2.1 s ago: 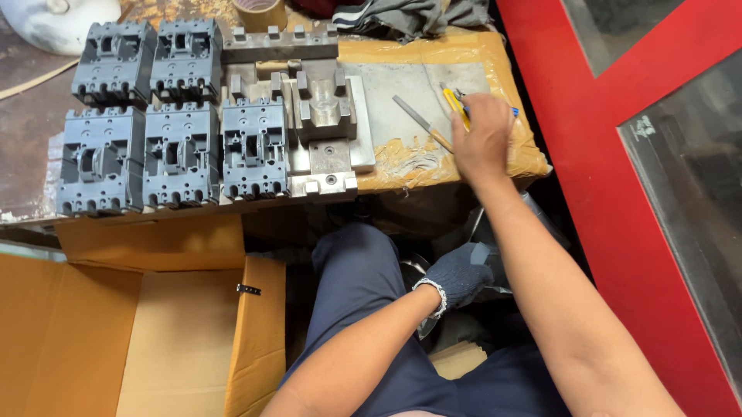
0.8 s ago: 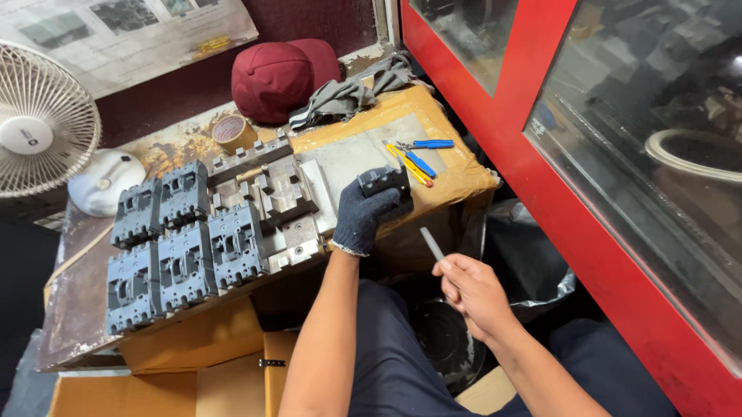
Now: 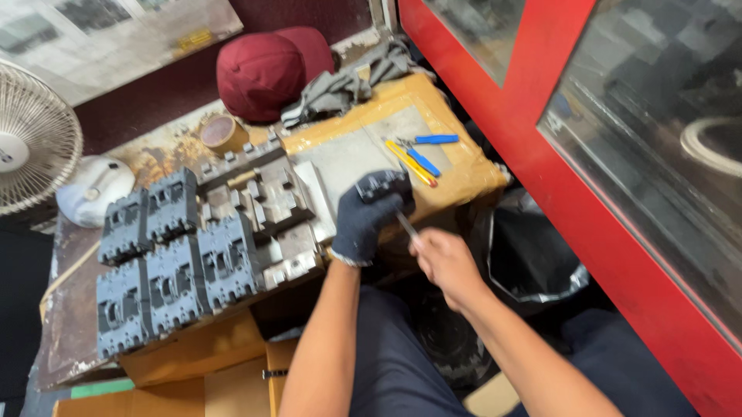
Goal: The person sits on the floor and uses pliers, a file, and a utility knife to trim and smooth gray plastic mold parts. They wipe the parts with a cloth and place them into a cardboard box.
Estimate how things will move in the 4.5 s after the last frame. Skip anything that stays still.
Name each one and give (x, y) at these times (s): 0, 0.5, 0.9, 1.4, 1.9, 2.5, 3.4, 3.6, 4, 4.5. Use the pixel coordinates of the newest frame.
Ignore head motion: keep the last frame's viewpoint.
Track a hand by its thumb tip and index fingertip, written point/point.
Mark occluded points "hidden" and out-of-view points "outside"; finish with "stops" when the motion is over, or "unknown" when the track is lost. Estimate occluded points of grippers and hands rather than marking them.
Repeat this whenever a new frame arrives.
flat metal file: (414, 235) (461, 271) (545, 249) (569, 257) (426, 241) (414, 229) (470, 305) (520, 315) (412, 229) (379, 186)
gray molded plastic housing: (385, 189) (383, 193) (514, 331) (405, 201) (387, 184) (385, 185) (386, 202) (424, 243) (496, 324) (484, 306)
left hand: (397, 201)/(397, 178) (395, 210)/(391, 179) (495, 362)/(482, 273) (422, 228)/(414, 188) (397, 197)/(391, 166) (397, 197)/(387, 163) (405, 214)/(387, 176) (433, 255)/(425, 229) (492, 348)/(492, 326) (484, 325)/(475, 313)
right hand: (409, 231)/(408, 247) (466, 277)/(461, 288) (545, 257)/(532, 265) (569, 261)/(550, 269) (435, 247)/(432, 264) (407, 222)/(408, 238) (475, 308)/(474, 323) (523, 328)/(516, 334) (418, 242)/(415, 227) (391, 181)/(389, 162)

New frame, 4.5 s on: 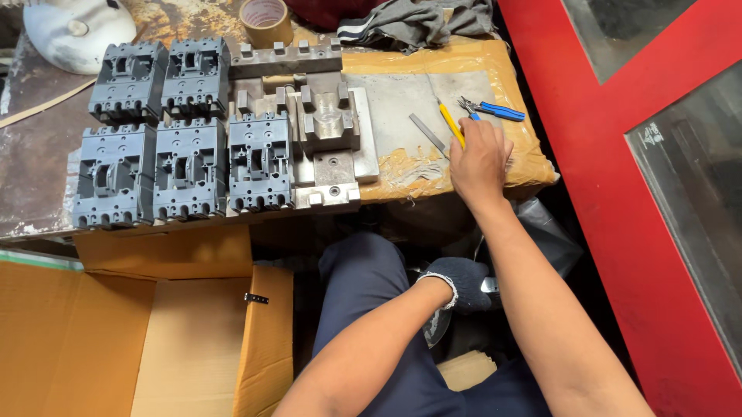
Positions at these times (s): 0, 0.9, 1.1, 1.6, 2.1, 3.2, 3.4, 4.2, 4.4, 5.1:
yellow utility knife: (453, 127) (557, 315) (563, 316) (532, 328) (505, 321) (467, 324) (487, 324) (490, 308) (507, 298) (492, 293)
gray molded plastic housing: (492, 287) (507, 307) (514, 325) (507, 283) (495, 274) (486, 260) (486, 256) (477, 249) stops
left hand: (489, 304)/(477, 291) (523, 287)/(527, 287) (530, 292)/(538, 293) (499, 249)/(525, 266) (485, 244)/(508, 254) (479, 241)/(496, 239) (481, 239)/(501, 233) (469, 232)/(491, 226) (462, 226)/(485, 222) (460, 227)/(484, 225)
right hand: (451, 142)/(458, 122) (559, 306)/(549, 304) (554, 310)/(552, 305) (521, 334)/(534, 320) (513, 326)/(510, 323) (471, 336)/(469, 342) (490, 326)/(489, 319) (498, 320)/(502, 307) (517, 311)/(523, 295) (505, 305)/(504, 294)

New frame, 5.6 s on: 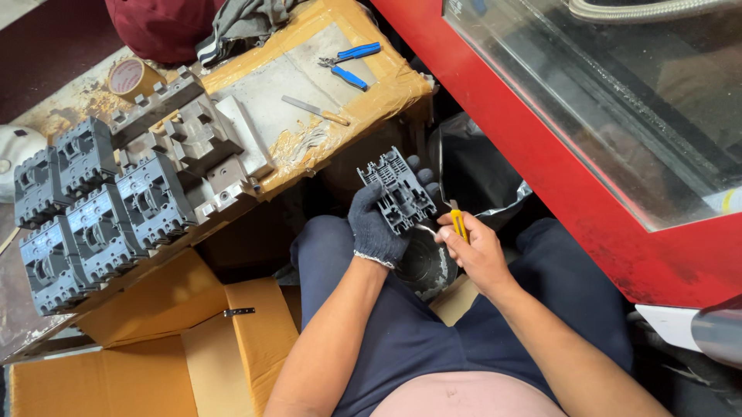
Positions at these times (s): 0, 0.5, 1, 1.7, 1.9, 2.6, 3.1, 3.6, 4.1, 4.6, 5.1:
yellow utility knife: (460, 228) (465, 227) (441, 233) (460, 222) (465, 228) (471, 221) (434, 253) (411, 278) (446, 237) (444, 233) (452, 232)
gray molded plastic housing: (397, 191) (411, 201) (416, 201) (406, 206) (412, 208) (416, 210) (407, 207) (403, 202) (399, 202) stops
left hand: (374, 184)/(405, 159) (379, 187)/(411, 155) (397, 198)/(424, 163) (373, 192)/(409, 159) (356, 183)/(418, 161) (405, 195)/(429, 179) (389, 185)/(407, 166) (386, 183)/(399, 163) (381, 184)/(395, 160) (384, 189)/(390, 161) (378, 188)/(383, 156)
right hand: (442, 230)/(439, 221) (439, 231)/(446, 214) (442, 243)/(452, 247) (455, 234)/(456, 231) (445, 234)/(454, 217) (473, 224)/(462, 229) (428, 250)/(434, 253) (419, 278)/(419, 279) (450, 245)/(441, 225) (447, 240)/(439, 222) (453, 234)/(441, 228)

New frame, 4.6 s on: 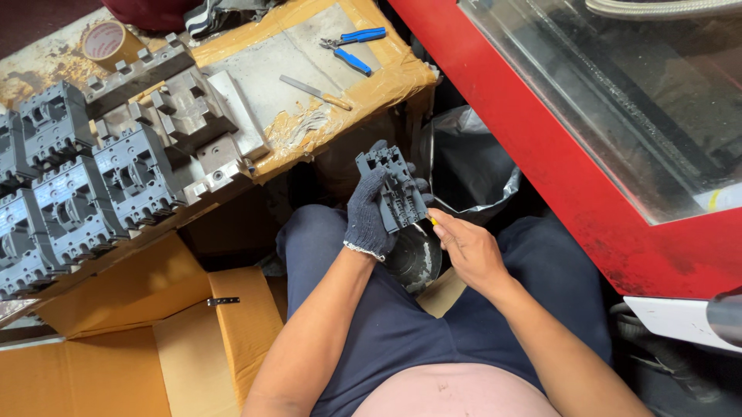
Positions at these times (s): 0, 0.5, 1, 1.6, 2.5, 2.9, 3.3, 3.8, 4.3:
yellow utility knife: (435, 221) (443, 221) (434, 229) (431, 233) (425, 240) (446, 244) (465, 227) (443, 237) (492, 221)
gray molded plastic housing: (392, 189) (389, 187) (395, 190) (398, 193) (395, 191) (402, 192) (408, 193) (414, 197) (464, 218)
left hand: (379, 173)/(385, 145) (374, 171)/(378, 140) (380, 174)/(391, 143) (384, 175)/(397, 146) (381, 171)/(392, 150) (388, 177)/(401, 145) (384, 192)/(406, 136) (397, 179)/(422, 162) (468, 241)/(457, 177)
right hand: (438, 228)/(431, 210) (444, 222)/(432, 216) (434, 230)/(430, 223) (430, 233)/(427, 236) (428, 241)/(421, 248) (429, 232)/(426, 225) (447, 233)/(445, 212) (439, 240)/(442, 217) (481, 202)/(478, 200)

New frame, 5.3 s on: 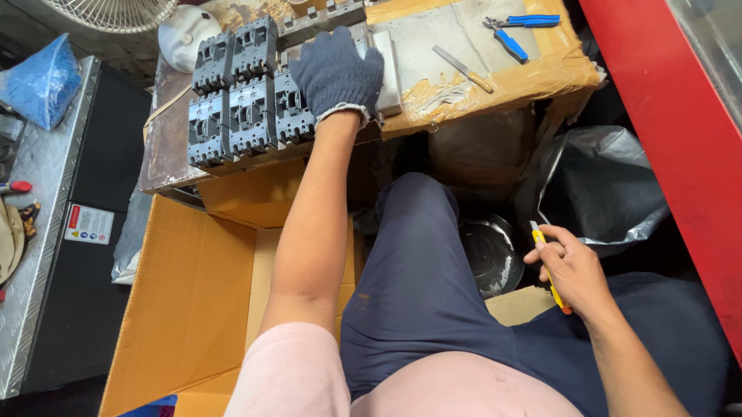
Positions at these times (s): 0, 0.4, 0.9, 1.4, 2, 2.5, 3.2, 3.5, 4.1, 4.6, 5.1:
yellow utility knife: (550, 269) (550, 269) (587, 278) (611, 307) (617, 311) (614, 298) (472, 75) stops
gray molded plastic housing: (343, 83) (361, 91) (350, 95) (344, 97) stops
gray molded plastic housing: (254, 47) (254, 47) (254, 47) (263, 38) outside hidden hidden hidden (493, 263) (489, 268) (488, 258)
left hand: (373, 54)/(346, 45) (358, 12)/outside (392, 69)/(358, 43) (289, 35)/(259, 27) (350, 9)/outside (533, 302)/(528, 294) (544, 277)/(536, 271) (556, 279)/(545, 275) (555, 275)/(541, 271) (558, 273)/(541, 269) (561, 267)/(542, 264)
right hand: (540, 247)/(536, 230) (542, 247)/(539, 230) (576, 253)/(574, 237) (596, 286)/(595, 271) (604, 294)/(604, 280) (605, 286)/(603, 274) (517, 96)/(507, 96) (524, 116)/(518, 119) (506, 171)/(507, 160) (507, 172)/(508, 162) (513, 162)/(514, 152)

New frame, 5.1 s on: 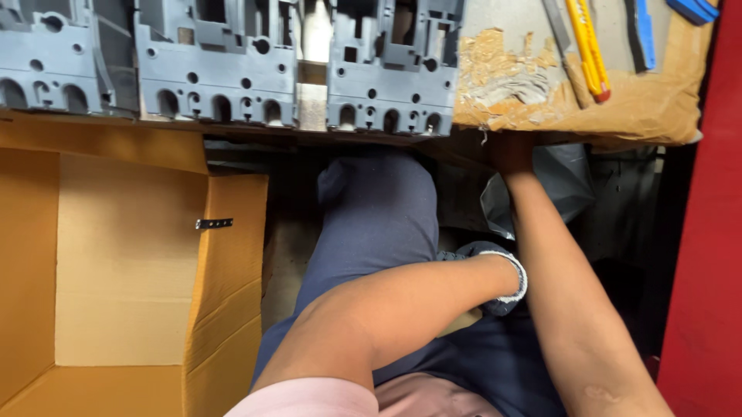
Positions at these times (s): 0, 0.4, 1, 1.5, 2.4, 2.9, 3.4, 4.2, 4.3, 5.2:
gray molded plastic housing: (450, 256) (491, 262) (577, 275) (570, 317) (564, 293) (559, 272) (559, 328) (547, 306) (555, 299) (547, 272)
clear plastic bag: hidden (565, 208) (580, 301) (552, 301) (529, 278) (548, 283) (549, 264) (580, 271) (582, 267) (554, 267)
left hand: (536, 302)/(506, 281) (527, 284)/(499, 265) (586, 262)/(599, 259) (565, 309)/(594, 295) (559, 284)/(576, 278) (563, 269)/(577, 248) (554, 327)/(563, 313) (530, 297)/(535, 288) (537, 297)/(547, 283) (544, 270)/(545, 239)
right hand: (490, 119)/(495, 105) (573, 224)/(565, 222) (577, 300)/(563, 284) (536, 326)/(517, 288) (538, 280)/(519, 281) (576, 272)/(556, 285) (575, 269)/(554, 260) (610, 286)/(596, 271) (606, 285)/(593, 272) (553, 291)/(555, 281)

